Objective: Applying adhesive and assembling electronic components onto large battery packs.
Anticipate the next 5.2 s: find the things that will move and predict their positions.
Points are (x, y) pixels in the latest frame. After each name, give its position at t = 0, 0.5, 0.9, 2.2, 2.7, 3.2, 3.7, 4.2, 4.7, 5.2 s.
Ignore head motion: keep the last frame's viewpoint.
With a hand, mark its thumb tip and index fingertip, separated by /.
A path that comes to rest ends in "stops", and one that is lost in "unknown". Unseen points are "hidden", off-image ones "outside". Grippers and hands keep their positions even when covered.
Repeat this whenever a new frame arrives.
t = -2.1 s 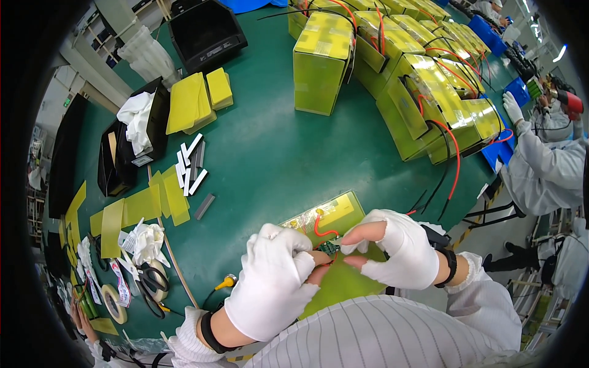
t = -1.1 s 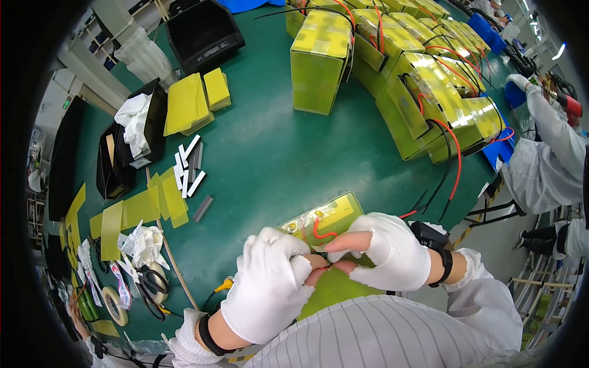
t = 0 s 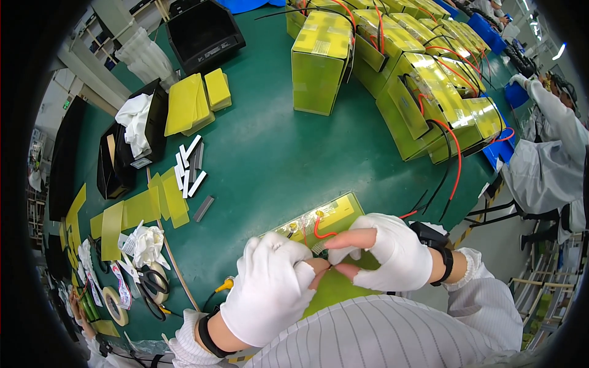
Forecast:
right hand: (342, 262)/(328, 244) (352, 256)/(350, 231) (351, 262)/(341, 240) (355, 268)/(357, 257) (355, 270)/(356, 262) (346, 271)/(357, 261) (348, 273)/(361, 262) (344, 271)/(357, 258) (342, 270)/(341, 266) (342, 271)/(353, 262)

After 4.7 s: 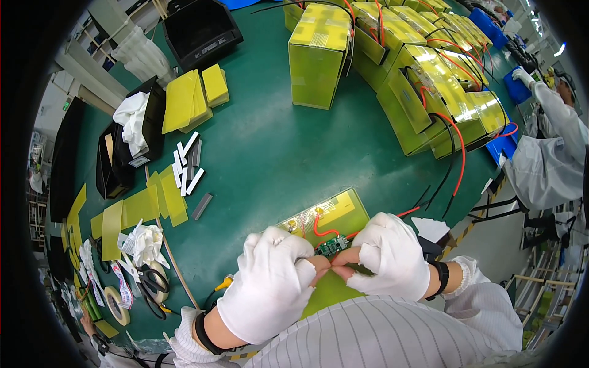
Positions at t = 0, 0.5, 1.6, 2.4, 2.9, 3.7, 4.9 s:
right hand: (343, 268)/(342, 265) (342, 269)/(354, 260) (348, 267)/(339, 262) (345, 269)/(358, 260) (350, 271)/(346, 259) (359, 273)/(340, 263) (358, 267)/(336, 259)

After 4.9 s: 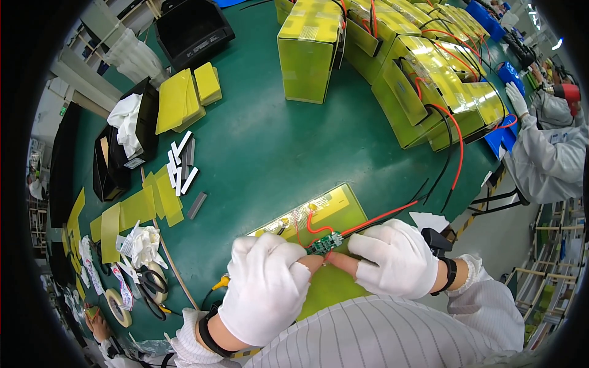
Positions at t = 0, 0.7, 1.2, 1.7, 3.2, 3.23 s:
left hand: (308, 272)/(304, 269) (299, 282)/(310, 267) (291, 286)/(312, 264) (282, 289)/(311, 263) (276, 298)/(272, 273) (276, 297)/(273, 272)
right hand: (355, 264)/(331, 256) (361, 269)/(330, 259) (361, 269)/(329, 257) (360, 270)/(335, 250) (391, 235)/(379, 221) (390, 235)/(379, 221)

